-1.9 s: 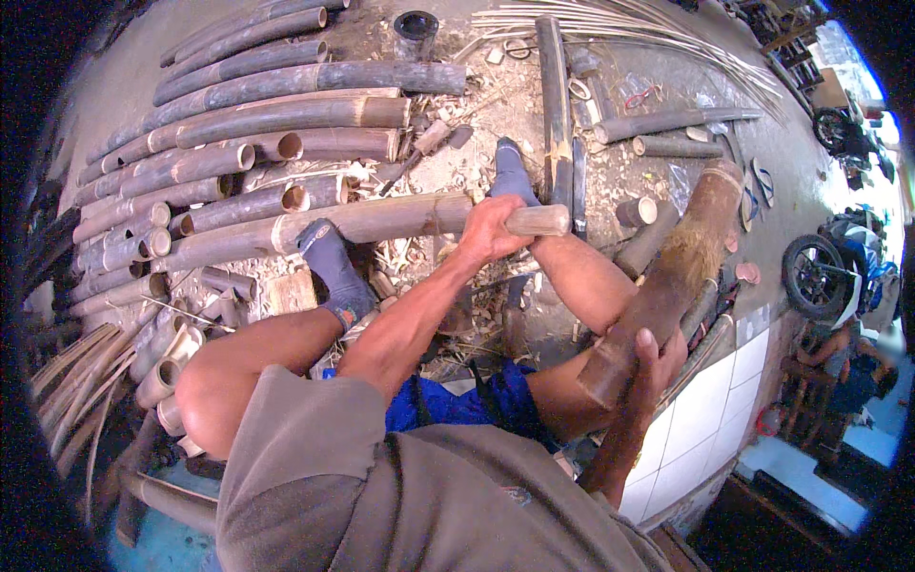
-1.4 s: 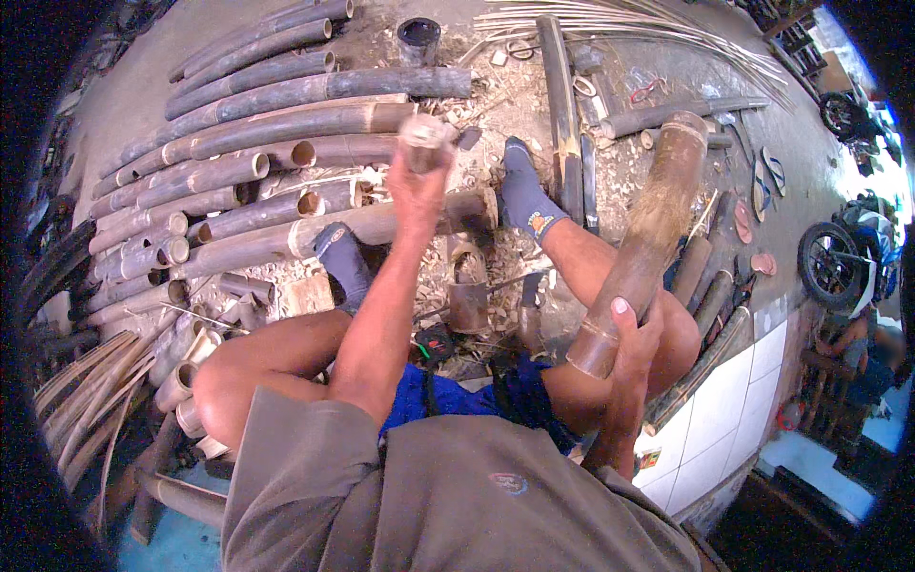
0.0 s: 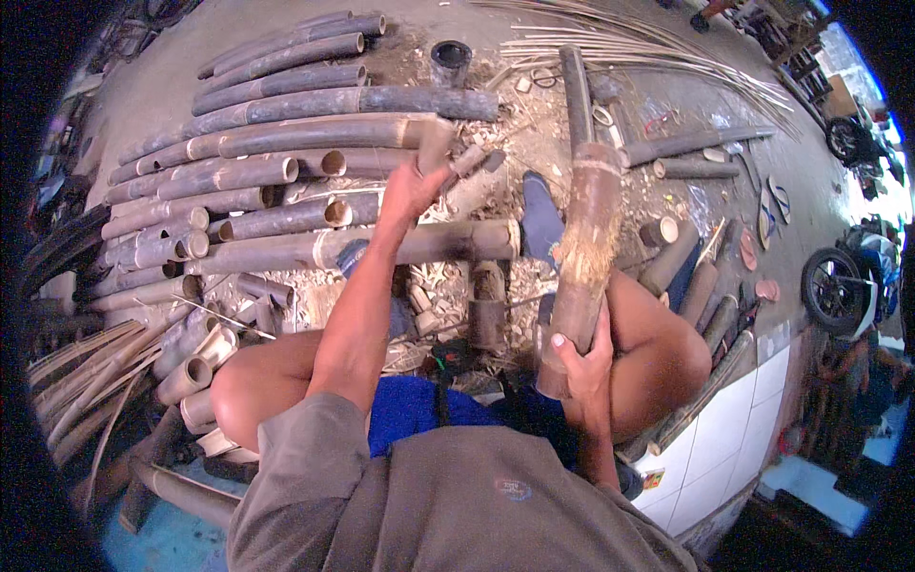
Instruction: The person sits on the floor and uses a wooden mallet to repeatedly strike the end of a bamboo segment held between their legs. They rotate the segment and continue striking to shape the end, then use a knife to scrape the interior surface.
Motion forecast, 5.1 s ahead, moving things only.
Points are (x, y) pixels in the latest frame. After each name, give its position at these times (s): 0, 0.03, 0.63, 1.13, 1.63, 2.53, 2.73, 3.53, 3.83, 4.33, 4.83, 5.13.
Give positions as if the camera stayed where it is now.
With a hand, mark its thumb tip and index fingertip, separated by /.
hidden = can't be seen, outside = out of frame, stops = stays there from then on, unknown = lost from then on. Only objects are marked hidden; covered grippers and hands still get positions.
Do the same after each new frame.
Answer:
thick bamboo mallet with frayed middle: (583, 265) (582, 263) (571, 257) (581, 250) (557, 267) (542, 234) (554, 210) (537, 225) (536, 228) (460, 143) (348, 205) (218, 131)
chisel with thick wooden handle: (429, 157) (420, 142) (418, 30) (386, 148) (418, 221) (422, 227) (464, 203) (423, 220) stops
left hand: (450, 172)/(432, 167) (442, 154)/(427, 153) (438, 27)/(420, 32) (406, 136)/(407, 136) (431, 209)/(426, 206) (441, 212)/(440, 211) (476, 194)/(478, 193) (442, 207)/(434, 204) (441, 209)/(432, 206) (447, 211)/(445, 213) (450, 214)/(440, 204) (452, 211)/(440, 202)
right hand: (556, 336)/(596, 289) (556, 334)/(595, 288) (546, 316)/(583, 286) (557, 320)/(581, 287) (538, 338)/(567, 295) (528, 320)/(566, 266) (538, 312)/(584, 252) (526, 325)/(574, 255) (526, 326)/(573, 260) (501, 267)/(526, 153) (428, 243)/(378, 158) (342, 200)/(251, 103)

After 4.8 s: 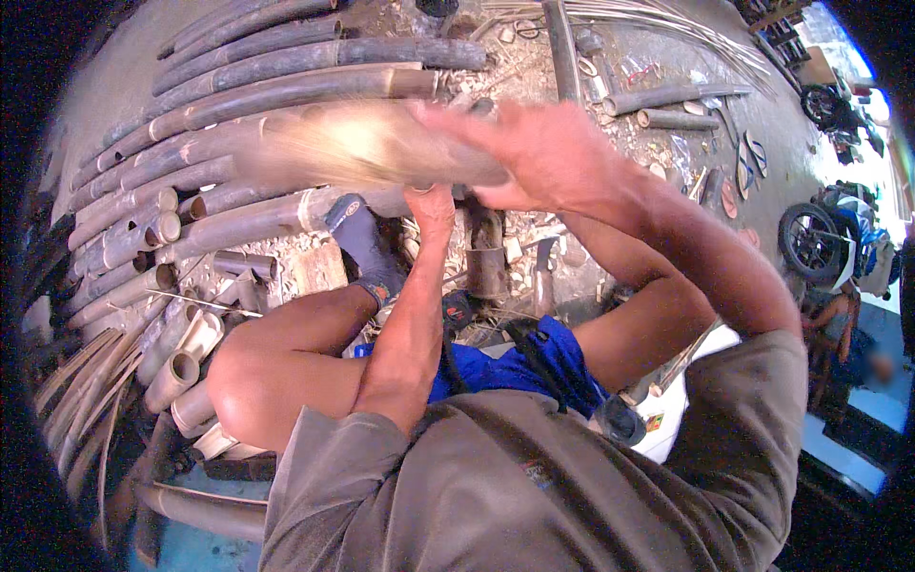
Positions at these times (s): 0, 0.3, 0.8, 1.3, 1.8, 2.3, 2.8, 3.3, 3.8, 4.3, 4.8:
thick bamboo mallet with frayed middle: (365, 146) (212, 52) (214, 68) (370, 160) (396, 158) (549, 67) (742, 190) (667, 187) (645, 190) (681, 191) (680, 210)
chisel with thick wooden handle: (419, 177) (418, 178) (418, 181) (441, 179) (463, 177) (486, 176) (611, 205) (401, 10) outside (577, 184) (571, 182)
left hand: (443, 166)/(430, 156) (444, 163)/(429, 154) (447, 160)/(431, 154) (434, 165)/(423, 156) (441, 169)/(431, 161) (495, 169)/(487, 163) (621, 215)/(612, 189) (431, 8)/(408, 15) outside (582, 194)/(568, 164) (582, 195)/(566, 167)
right hand: (456, 186)/(406, 88) (365, 136)/(266, 10) (398, 139)/(338, 26) (400, 168)/(332, 81) (477, 183)/(415, 122) (591, 195)/(609, 96) (677, 284)/(721, 237) (650, 253)/(649, 237) (638, 240)/(633, 230) (645, 268)/(666, 240) (644, 295)/(673, 269)

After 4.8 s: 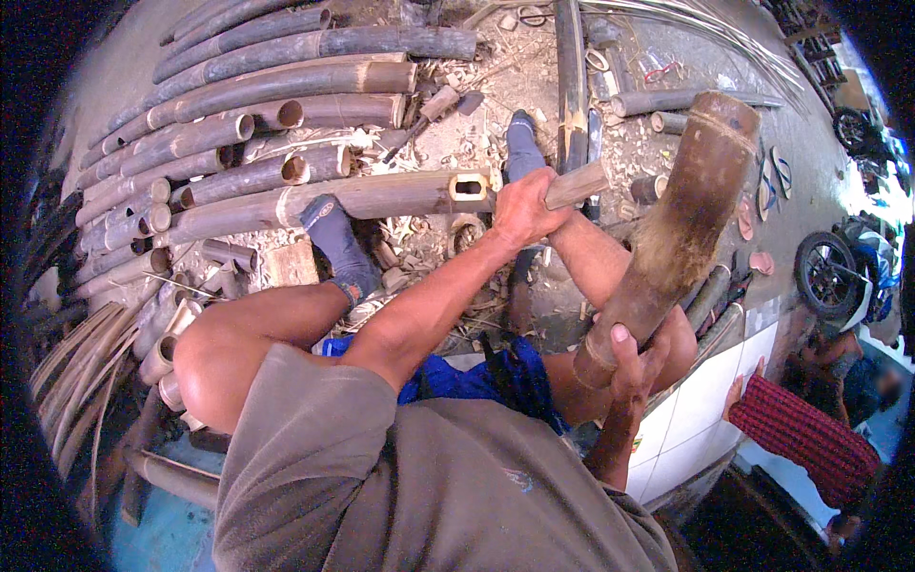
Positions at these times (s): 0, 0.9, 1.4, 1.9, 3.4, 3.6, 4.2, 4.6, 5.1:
thick bamboo mallet with frayed middle: (676, 240) (713, 231) (807, 288) (692, 240) (325, 181) (172, 151) (313, 186) (329, 175) (701, 237)
chisel with thick wooden handle: (558, 193) (546, 189) (549, 193) (534, 195) (411, 190) (405, 195) (415, 200) (477, 200) (560, 204)
left hand: (569, 209)/(554, 176) (556, 206)/(546, 185) (556, 208)/(544, 188) (543, 214)/(532, 189) (426, 172)/(421, 165) (420, 171)/(414, 164) (436, 180)/(434, 174) (446, 177)/(436, 169) (575, 221)/(559, 194)
right hand: (618, 332)/(658, 305) (682, 274)/(709, 251) (700, 266)/(724, 252) (659, 292)/(689, 277) (411, 216)/(340, 149) (298, 206)/(211, 127) (387, 204)/(311, 134) (449, 218)/(380, 124) (650, 324)/(694, 282)

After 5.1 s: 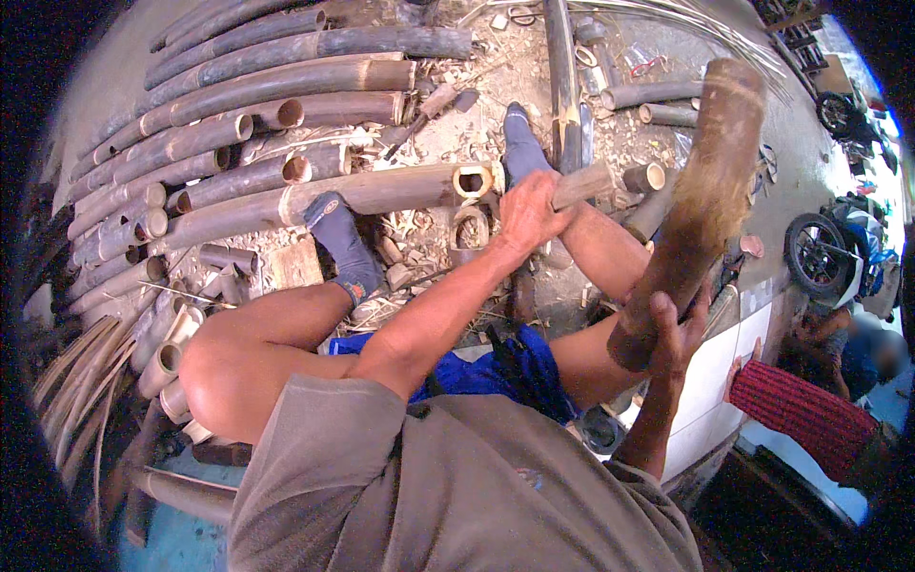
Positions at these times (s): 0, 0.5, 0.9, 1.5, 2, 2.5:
thick bamboo mallet with frayed middle: (698, 214) (650, 215) (671, 221) (686, 240) (697, 238) (648, 233)
chisel with thick wooden handle: (560, 193) (542, 186) (542, 187) (562, 185) (544, 181) (546, 174)
left hand: (575, 209)/(559, 183) (551, 204)/(535, 188) (548, 204)/(532, 186) (574, 205)/(564, 168) (557, 195)/(546, 175) (553, 186)/(541, 171)
right hand: (657, 296)/(693, 258) (635, 268)/(666, 240) (620, 265)/(640, 238) (630, 295)/(668, 273) (618, 301)/(660, 270) (609, 258)/(638, 244)

